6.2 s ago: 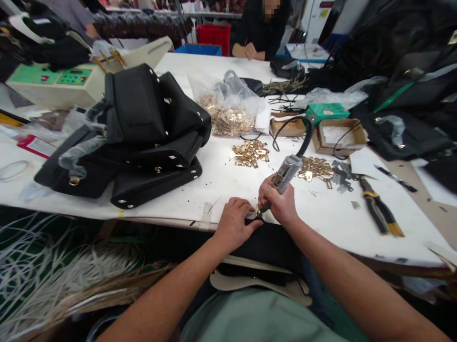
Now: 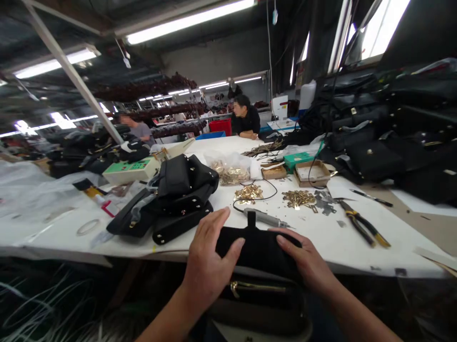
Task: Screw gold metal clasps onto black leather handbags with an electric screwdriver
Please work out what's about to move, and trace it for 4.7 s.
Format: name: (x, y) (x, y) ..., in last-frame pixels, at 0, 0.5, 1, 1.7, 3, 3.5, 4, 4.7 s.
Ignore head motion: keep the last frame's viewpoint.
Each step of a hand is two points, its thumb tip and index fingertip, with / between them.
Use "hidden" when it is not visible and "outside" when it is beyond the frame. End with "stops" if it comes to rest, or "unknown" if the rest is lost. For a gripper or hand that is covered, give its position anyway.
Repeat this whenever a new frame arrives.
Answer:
black leather handbag: (258, 264) (262, 280) (260, 274) (262, 278) (255, 258) (253, 256) (260, 257) (261, 258)
gold metal clasp: hidden hidden hidden hidden hidden (250, 197) (258, 223) (259, 224)
left hand: (238, 239)/(236, 215) (261, 241)/(264, 250) (263, 244)/(263, 253) (263, 250)/(258, 256) (254, 233)/(254, 235) (252, 230)/(254, 231) (256, 228)/(258, 230) (258, 227)/(259, 227)
right hand: (278, 239)/(267, 232) (283, 256)/(281, 241) (265, 244)/(258, 238) (281, 220)/(280, 221) (249, 202)/(255, 202) (248, 195)/(253, 199) (258, 222)/(260, 217) (260, 225)/(259, 224)

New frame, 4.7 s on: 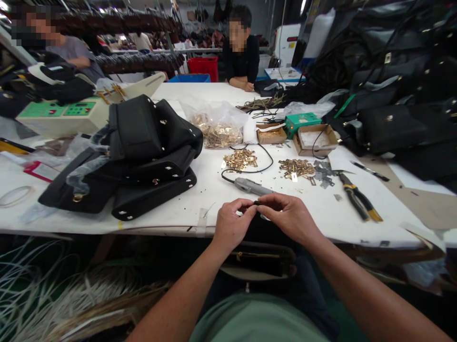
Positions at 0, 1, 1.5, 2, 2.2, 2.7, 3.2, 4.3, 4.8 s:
left hand: (255, 207)/(256, 207) (256, 211)/(256, 210) (254, 211)/(256, 210) (255, 210)/(257, 211) (256, 208)/(256, 210) (255, 208)/(257, 209) (254, 220)/(257, 208) stops
right hand: (259, 207)/(256, 204) (259, 210)/(255, 210) (260, 211)/(254, 210) (260, 209)/(254, 206) (258, 207)/(253, 208) (260, 211)/(257, 214) (261, 210)/(259, 214) (264, 218)/(258, 213) (263, 219)/(260, 213)

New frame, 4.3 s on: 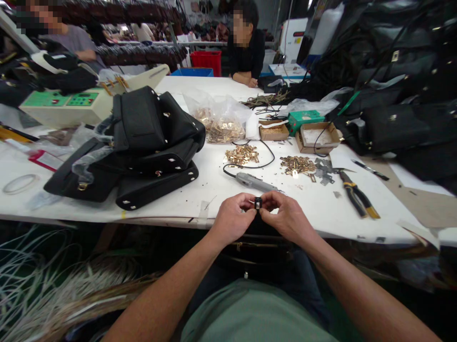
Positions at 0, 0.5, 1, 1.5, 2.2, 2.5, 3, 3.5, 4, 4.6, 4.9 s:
black leather handbag: (257, 240) (257, 241) (258, 240) (257, 241) (257, 244) (256, 246) (257, 244) (251, 279) (251, 257) (257, 251) (257, 250)
gold metal clasp: (258, 203) (258, 204) (258, 202) (259, 202) (258, 199) (258, 202) (259, 204) (259, 240) (250, 213) (251, 207) (251, 207)
left hand: (254, 211)/(259, 202) (253, 212)/(260, 205) (255, 209)/(259, 202) (254, 208)/(259, 200) (258, 205)/(258, 201) (256, 205)/(260, 203) (259, 206)/(261, 202) (261, 268)/(246, 273) (253, 226)/(244, 232) (252, 223)/(254, 219) (252, 223)/(255, 218)
right hand: (264, 210)/(259, 206) (263, 212)/(260, 206) (262, 209)/(259, 204) (267, 208)/(259, 203) (261, 204)/(257, 203) (263, 203)/(257, 205) (263, 200)/(260, 205) (260, 236)/(262, 242) (252, 209)/(253, 212) (254, 205)/(253, 209) (255, 202)/(253, 200)

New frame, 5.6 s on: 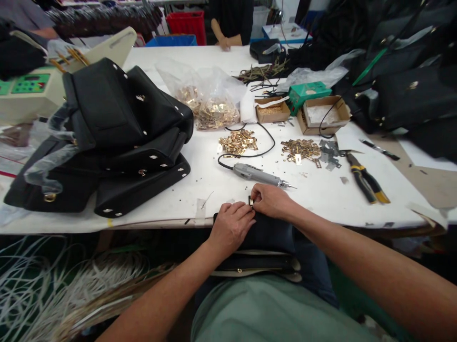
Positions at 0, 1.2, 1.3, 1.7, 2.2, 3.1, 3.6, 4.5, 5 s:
gold metal clasp plate: hidden hidden hidden hidden (315, 190) (276, 201) (251, 202) stops
right hand: (258, 205)/(254, 201) (309, 166)/(305, 162) (305, 160)/(303, 151) (298, 159)/(297, 157) (324, 200)/(320, 200) (278, 196)/(278, 197) (250, 197)/(250, 200) (256, 206)/(251, 199) (256, 205)/(251, 202)

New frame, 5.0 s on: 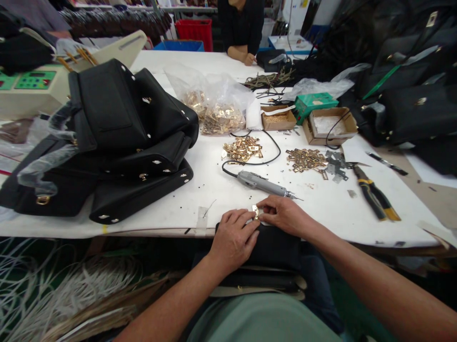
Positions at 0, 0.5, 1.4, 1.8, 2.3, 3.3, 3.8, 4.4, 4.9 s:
grey electric screwdriver: (262, 184) (262, 184) (346, 149) (352, 146) (343, 148) (289, 178) (287, 179) (288, 179) (285, 166)
black leather handbag: (264, 258) (266, 257) (273, 259) (274, 257) (272, 257) (262, 263) stops
right hand: (261, 215)/(256, 212) (260, 214)/(254, 215) (348, 150)/(337, 154) (338, 139)/(336, 146) (329, 139)/(330, 147) (274, 173)/(277, 182) (273, 174)/(275, 181) (273, 175)/(276, 184) (267, 164)/(268, 168)

